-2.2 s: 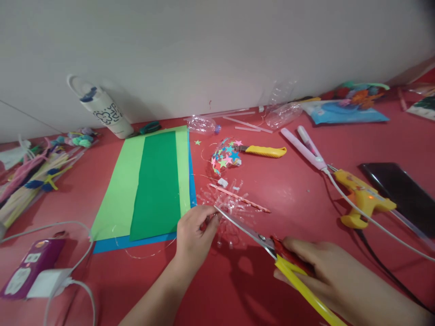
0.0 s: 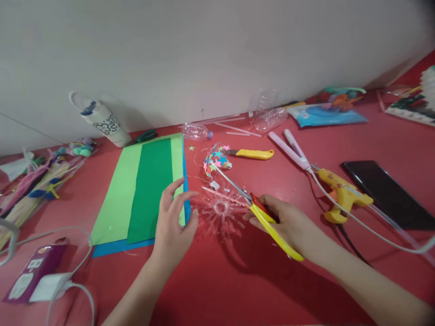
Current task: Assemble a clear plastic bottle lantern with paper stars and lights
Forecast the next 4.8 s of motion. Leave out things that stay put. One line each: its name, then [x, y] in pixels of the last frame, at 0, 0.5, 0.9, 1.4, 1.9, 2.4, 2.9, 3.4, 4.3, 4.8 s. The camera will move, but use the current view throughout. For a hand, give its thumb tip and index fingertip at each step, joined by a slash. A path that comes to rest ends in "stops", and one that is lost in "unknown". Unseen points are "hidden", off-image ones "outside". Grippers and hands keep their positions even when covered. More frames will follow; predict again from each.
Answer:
scissors with yellow and red handles: [256, 206] [234, 189] [240, 200] [230, 188] stops
left hand: [192, 208]/[199, 197] [213, 211]/[217, 205] [206, 208]/[214, 207] [204, 206]/[214, 206] [205, 203]/[212, 207] [209, 201]/[213, 202] [208, 204]/[213, 204] [208, 208]/[216, 204] [209, 202]/[216, 201] [206, 202]/[210, 203]
right hand: [252, 219]/[255, 216] [233, 204]/[236, 197] [239, 212]/[241, 207] [232, 202]/[233, 195] [224, 207]/[229, 200] [226, 210]/[232, 202] [227, 209]/[233, 201] [227, 209]/[234, 202] [220, 208]/[229, 201] [227, 209]/[231, 202]

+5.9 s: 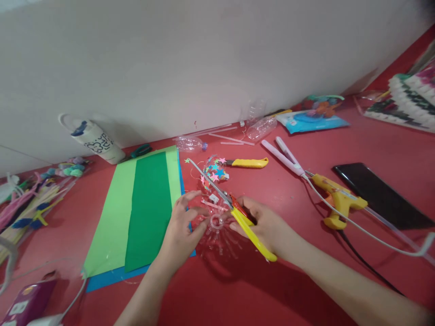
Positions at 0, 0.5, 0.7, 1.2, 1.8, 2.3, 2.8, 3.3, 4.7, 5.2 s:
scissors with yellow and red handles: [237, 211] [256, 198] [272, 194] [292, 211] [274, 199] [286, 206] stops
clear plastic bottle lantern cut into strips: [217, 224] [216, 226] [216, 226] [216, 226] [216, 226] [216, 226] [213, 232] [213, 232] [219, 222] [214, 226]
left hand: [204, 217]/[208, 217] [199, 217]/[203, 217] [185, 217]/[187, 226] [185, 235]/[184, 227] [189, 249]/[184, 244] [199, 249]/[199, 249] [207, 246]/[205, 239] [201, 239]/[196, 237] [209, 228]/[207, 217] [211, 235]/[202, 224]
right hand: [229, 225]/[233, 219] [243, 210]/[249, 206] [264, 206]/[266, 200] [301, 217]/[289, 207] [282, 204]/[279, 202] [230, 199]/[227, 192] [225, 214]/[222, 201] [228, 216]/[224, 198] [231, 201]/[227, 190] [248, 196]/[240, 188]

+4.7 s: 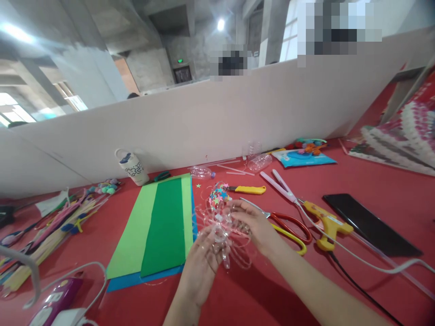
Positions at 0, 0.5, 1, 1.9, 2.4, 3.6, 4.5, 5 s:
clear plastic bottle lantern cut into strips: [222, 232] [219, 233] [213, 233] [212, 232] stops
left hand: [215, 234]/[213, 228] [216, 238]/[210, 231] [213, 239]/[201, 230] [210, 241]/[199, 230] [210, 242]/[198, 231] [210, 242]/[197, 231] [213, 243]/[204, 234] [214, 245]/[204, 235]
right hand: [231, 213]/[229, 206] [241, 207]/[237, 202] [233, 218]/[225, 220] [221, 236]/[217, 227] [225, 233]/[222, 219] [219, 236]/[216, 220] [218, 235]/[211, 231] [218, 236]/[210, 227]

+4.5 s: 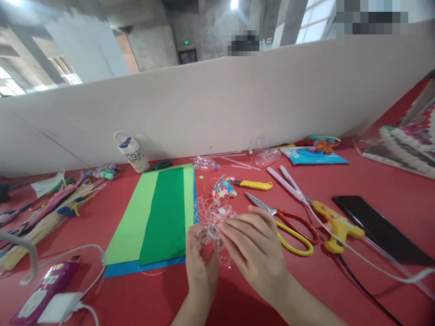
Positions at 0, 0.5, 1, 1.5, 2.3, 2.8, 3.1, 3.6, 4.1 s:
clear plastic bottle lantern cut into strips: [214, 226] [215, 226] [218, 228] [218, 231] [217, 236] [188, 214] [183, 216] [195, 214] [176, 206]
pink patterned straw: [240, 226] [240, 226] [240, 226] [240, 226] [240, 226] [232, 224] [229, 221] [224, 211] [233, 220]
left hand: [217, 238]/[208, 228] [218, 239]/[208, 229] [216, 235]/[205, 227] [219, 239]/[209, 226] [213, 233]/[213, 221] [185, 218]/[187, 205] [181, 224]/[184, 210] [190, 220]/[193, 212] [175, 213]/[181, 204]
right hand: [226, 231]/[219, 226] [226, 232]/[219, 222] [242, 222]/[233, 218] [236, 224]/[227, 224] [253, 199]/[249, 201] [234, 229]/[233, 220] [238, 223]/[236, 212] [229, 216]/[228, 206] [216, 233]/[212, 216]

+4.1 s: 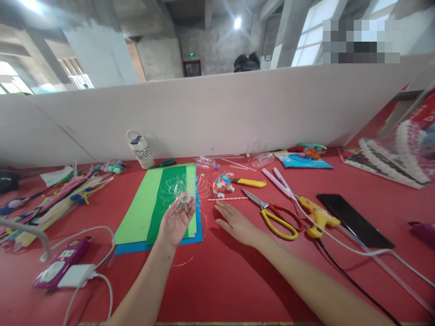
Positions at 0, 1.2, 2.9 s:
clear plastic bottle lantern cut into strips: [182, 195] [209, 198] [217, 204]
left hand: [180, 201]/[186, 193] [202, 200]/[206, 199] [217, 215]/[211, 207]
right hand: [216, 221]/[212, 207] outside unknown

